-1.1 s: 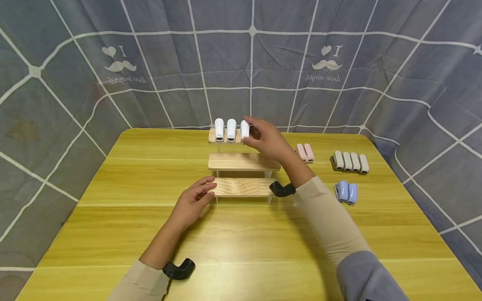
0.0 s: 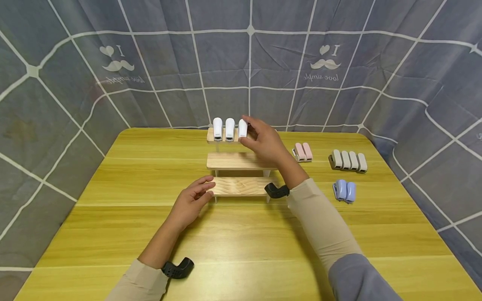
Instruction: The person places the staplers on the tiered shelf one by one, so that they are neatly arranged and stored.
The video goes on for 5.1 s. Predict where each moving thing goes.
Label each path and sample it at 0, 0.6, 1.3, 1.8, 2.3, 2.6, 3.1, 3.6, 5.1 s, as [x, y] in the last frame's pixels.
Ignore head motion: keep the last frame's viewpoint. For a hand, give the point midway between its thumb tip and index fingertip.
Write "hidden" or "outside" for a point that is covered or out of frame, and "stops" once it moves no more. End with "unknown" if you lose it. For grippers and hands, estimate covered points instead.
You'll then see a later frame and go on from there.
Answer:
right hand: [239, 127] [239, 127] [246, 124] [253, 123] [279, 134] [308, 146] [346, 169] [351, 178] [346, 190]

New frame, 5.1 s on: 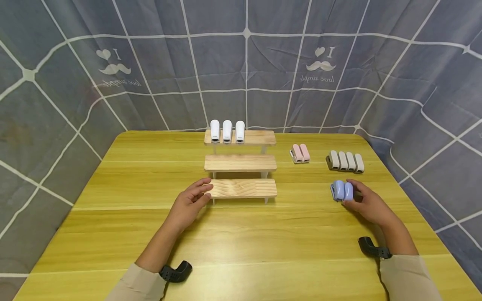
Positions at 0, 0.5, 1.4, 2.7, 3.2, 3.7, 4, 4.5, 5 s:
blue mini stapler: [348, 191] [348, 191] [351, 184] [325, 162] [308, 151] [293, 150] [286, 148] [272, 140] [260, 132]
right hand: [343, 191] [344, 190] [349, 182] [321, 160] [305, 150] [289, 149] [282, 146] [268, 139] [255, 132]

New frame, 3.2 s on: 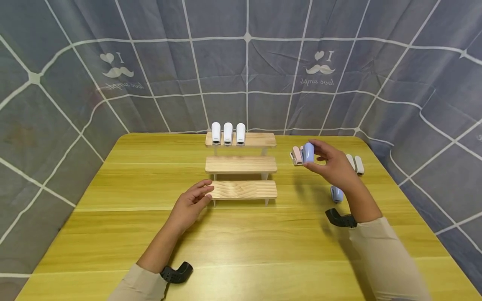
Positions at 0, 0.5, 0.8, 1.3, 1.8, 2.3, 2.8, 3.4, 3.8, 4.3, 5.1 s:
blue mini stapler: [308, 153] [293, 152] [286, 149] [272, 142] [260, 134] [254, 132] stops
right hand: [305, 151] [289, 150] [282, 148] [268, 141] [256, 134] [250, 131] [247, 132] [248, 132] [248, 133] [249, 133] [254, 133]

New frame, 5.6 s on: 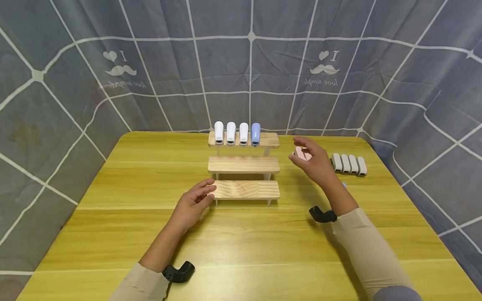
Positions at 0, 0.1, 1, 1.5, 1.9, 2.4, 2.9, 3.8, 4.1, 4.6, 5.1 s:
blue mini stapler: [344, 186] [344, 186] [344, 186] [344, 186] [341, 193] [342, 193] [340, 193] [338, 191] [336, 188] [331, 181] [319, 169]
right hand: [289, 147] [297, 152] [329, 177] [334, 182] [336, 188] [337, 191] [336, 191] [335, 191] [334, 187] [327, 180] [315, 167]

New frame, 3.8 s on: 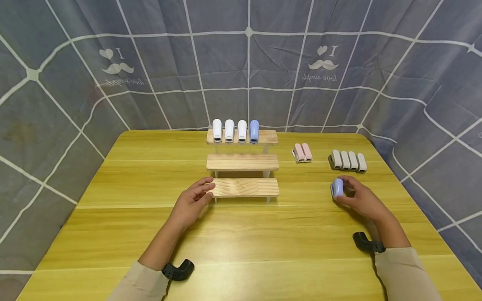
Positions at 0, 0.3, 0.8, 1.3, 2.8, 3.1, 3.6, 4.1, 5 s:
blue mini stapler: [337, 188] [335, 185] [329, 178] [317, 165] [273, 131] [269, 131] stops
right hand: [335, 188] [333, 184] [326, 177] [314, 164] [270, 130] [265, 129] [262, 129] [262, 129] [279, 133]

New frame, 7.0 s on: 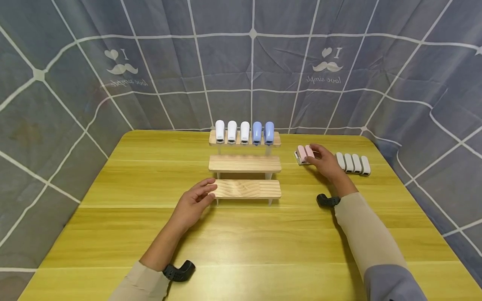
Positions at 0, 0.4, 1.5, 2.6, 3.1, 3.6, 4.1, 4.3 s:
right hand: [306, 150] [304, 149] [303, 150] [308, 155] [309, 157] stops

